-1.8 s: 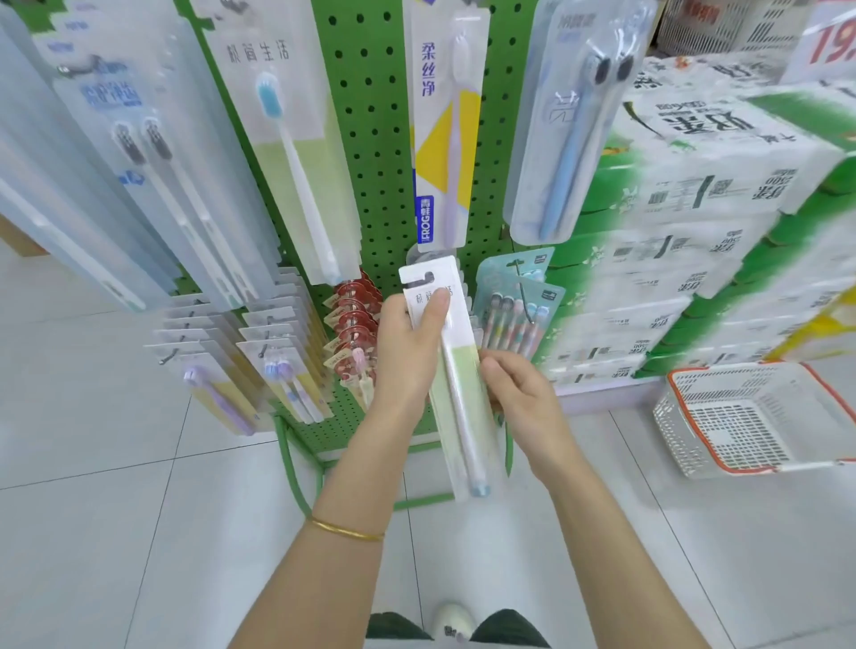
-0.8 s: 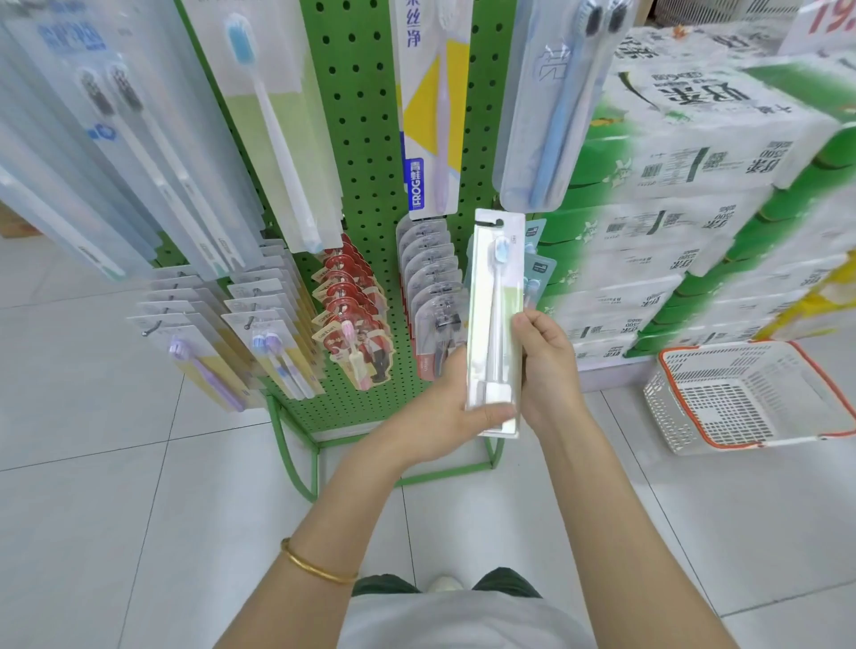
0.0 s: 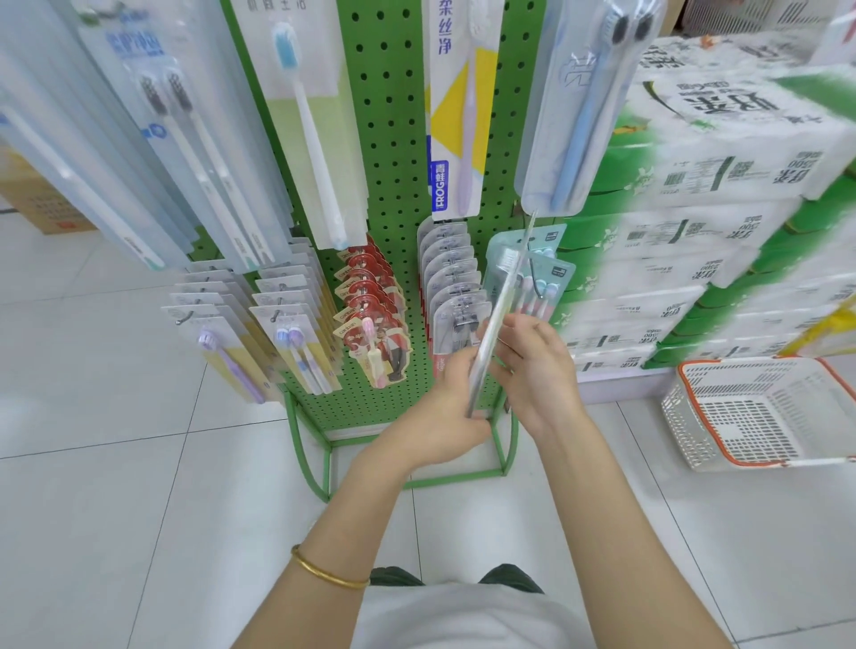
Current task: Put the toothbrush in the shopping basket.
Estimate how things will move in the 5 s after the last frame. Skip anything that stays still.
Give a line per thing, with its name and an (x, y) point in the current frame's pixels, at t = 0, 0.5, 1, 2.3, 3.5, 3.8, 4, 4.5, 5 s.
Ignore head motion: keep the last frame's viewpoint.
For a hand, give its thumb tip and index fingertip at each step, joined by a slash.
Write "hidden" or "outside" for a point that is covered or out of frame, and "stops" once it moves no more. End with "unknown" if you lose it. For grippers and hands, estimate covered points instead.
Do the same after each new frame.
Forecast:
white and green toothbrush pack: (500, 317) (473, 331) (451, 349) (330, 142) (328, 113) (311, 147) stops
yellow and white FROG toothbrush pack: (461, 99) (461, 99) (461, 99) (461, 99) (461, 99) (461, 99) (461, 99) (461, 99) (468, 116)
left hand: (488, 421)/(485, 346) (481, 353)/(492, 354) (425, 250)/(430, 251) (262, 34)/(266, 11) (271, 65)/outside (259, 81)/outside (308, 100)/(286, 8) (405, 123)/(411, 58) (414, 103)/(411, 45)
right hand: (509, 319)/(503, 321) (486, 338)/(484, 325) (469, 352)/(464, 337) (268, 162)/(339, 140) (285, 140)/(342, 97) (292, 136)/(354, 102) (362, 156)/(416, 115) (491, 58)/(506, 44) (496, 76)/(485, 85)

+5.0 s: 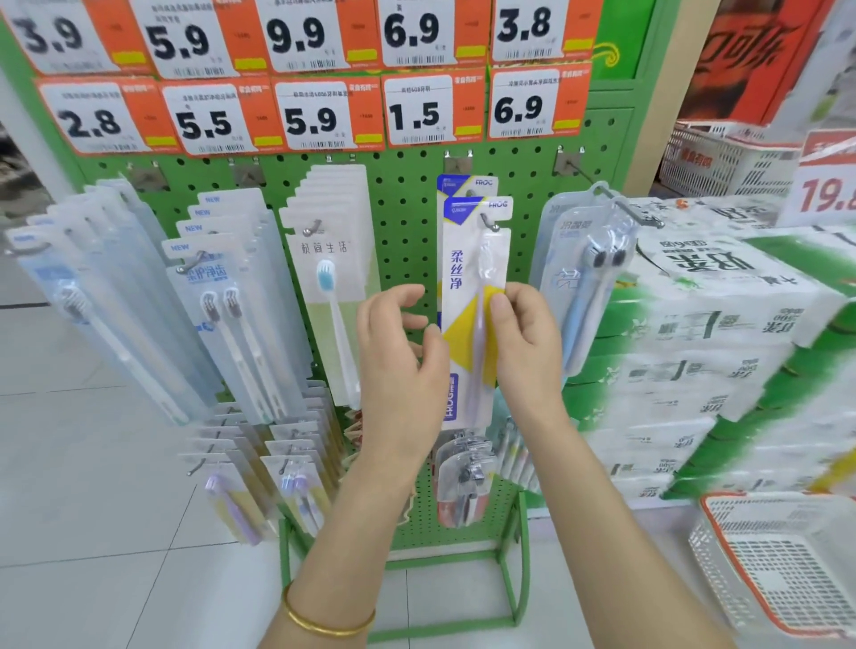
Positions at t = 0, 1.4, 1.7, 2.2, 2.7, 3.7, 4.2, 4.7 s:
yellow and white FROG toothbrush pack: (473, 314) (553, 584) (548, 590) (561, 590) (622, 580) outside outside outside
left hand: (426, 324)/(425, 286) (563, 557)/(571, 533) (545, 511)/(578, 543) (557, 520)/(587, 529) (613, 515)/(643, 532) outside outside outside
right hand: (496, 295)/(487, 309) (579, 533)/(581, 536) (567, 546)/(566, 553) (579, 550)/(577, 554) (646, 552)/(639, 538) outside outside outside

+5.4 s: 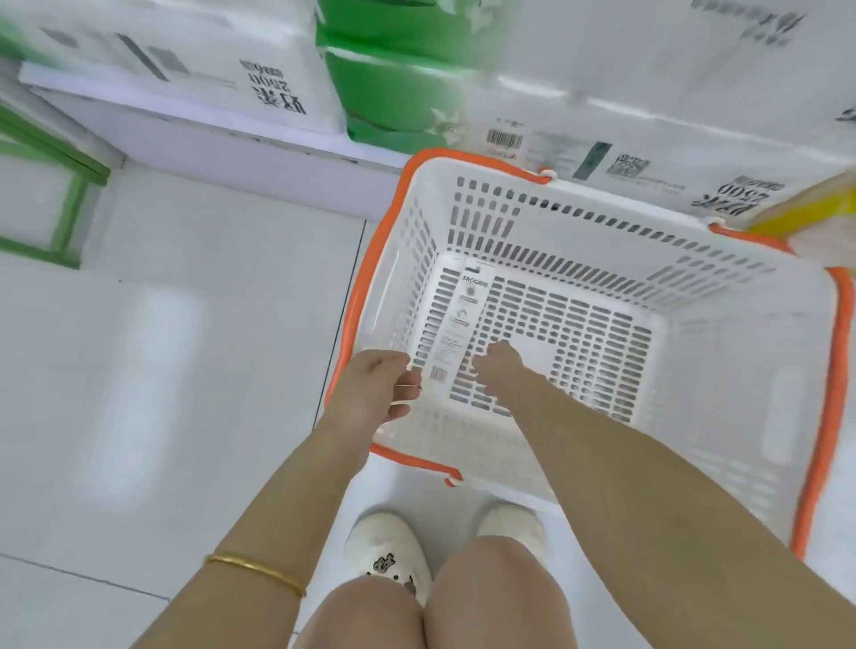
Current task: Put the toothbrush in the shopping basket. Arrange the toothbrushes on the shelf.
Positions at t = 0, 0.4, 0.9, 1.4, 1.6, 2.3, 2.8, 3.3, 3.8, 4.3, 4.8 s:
left hand: (402, 361)/(410, 359) (280, 484)/(301, 487) unknown
right hand: (479, 366)/(473, 368) (510, 454)/(507, 466) unknown

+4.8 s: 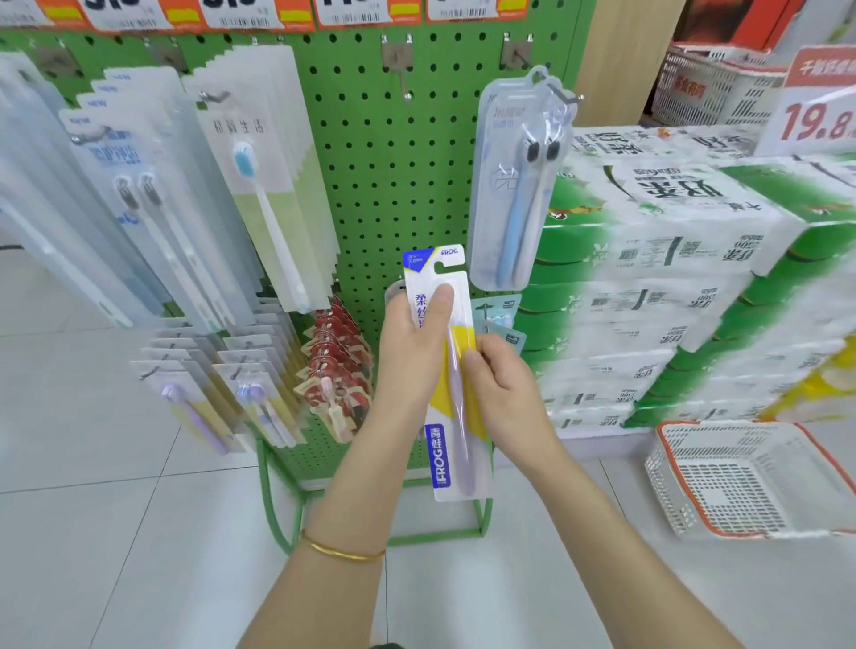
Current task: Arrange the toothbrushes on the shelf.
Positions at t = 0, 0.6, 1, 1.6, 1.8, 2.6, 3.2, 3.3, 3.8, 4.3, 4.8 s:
yellow and white FROG toothbrush pack: (451, 375) (454, 396) (451, 381) (425, 370) (423, 375) (424, 396) (435, 371) (438, 359) (438, 261) (423, 221) (403, 178)
left hand: (445, 284)/(447, 297) (466, 380)/(414, 320) (486, 460)/(424, 365) (465, 499)/(449, 395) (452, 493)/(456, 415) (400, 303)/(415, 318) (400, 248)/(418, 274) (401, 231)/(425, 260) (396, 155)/(426, 189) (400, 194)/(392, 226) (371, 199)/(373, 176)
right hand: (466, 348)/(467, 370) (464, 358)/(465, 365) (467, 346)/(466, 356) (439, 348)/(431, 361) (435, 364)/(451, 354) (434, 383)/(435, 370) (442, 363)/(441, 367) (449, 358)/(411, 365) (408, 294)/(456, 265) (388, 241)/(451, 236) (372, 197)/(427, 195)

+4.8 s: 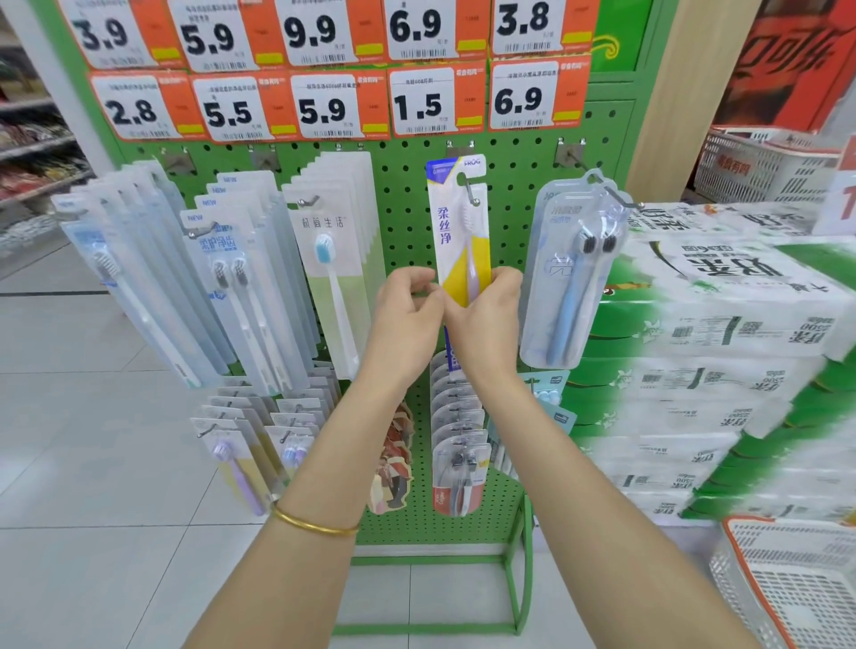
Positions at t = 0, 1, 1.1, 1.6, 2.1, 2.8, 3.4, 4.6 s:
yellow and white FROG toothbrush pack: (463, 265) (460, 244) (456, 251) stops
pale blue twin toothbrush pack: (572, 274) (572, 274) (572, 274) (570, 275) (574, 291) (612, 322) (603, 454) (667, 487)
left hand: (434, 285)/(437, 264) (445, 294)/(443, 275) (450, 300)/(449, 278) (534, 297)/(520, 263) (545, 292)/(544, 277) (588, 317)/(583, 284) (587, 374)/(575, 387) (738, 629)/(645, 491)
right hand: (433, 281)/(484, 279) (440, 294)/(483, 286) (455, 320)/(495, 301) (603, 285)/(620, 278) (608, 280)/(597, 295) (653, 302)/(638, 319) (633, 419)/(627, 447) (682, 451)/(687, 459)

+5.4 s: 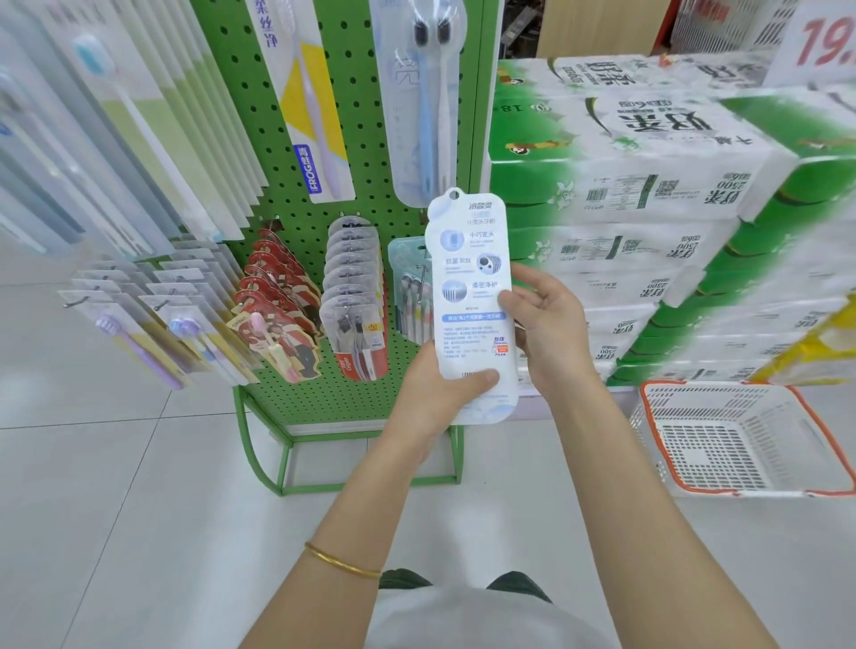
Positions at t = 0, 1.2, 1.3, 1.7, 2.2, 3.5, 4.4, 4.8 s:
pale blue twin toothbrush pack: (472, 308) (477, 297) (483, 290) (478, 195) (440, 147) (423, 94) (425, 123) (430, 142)
pale blue twin toothbrush pack: (421, 87) (421, 87) (421, 87) (421, 87) (421, 87) hidden (423, 139) (427, 156)
left hand: (494, 377)/(488, 343) (438, 162)/(453, 183) (433, 148)/(456, 172) (410, 52)/(449, 100) (403, 79)/(424, 68) (377, 105)/(361, 73) (359, 86)/(348, 61) (352, 69)/(362, 61)
right hand: (500, 294)/(506, 261) (507, 252)/(438, 284) (512, 244)/(434, 272) (449, 203)/(477, 166) (394, 160)/(480, 126) (390, 117)/(480, 83) (413, 107)/(419, 94) (428, 125)/(426, 107)

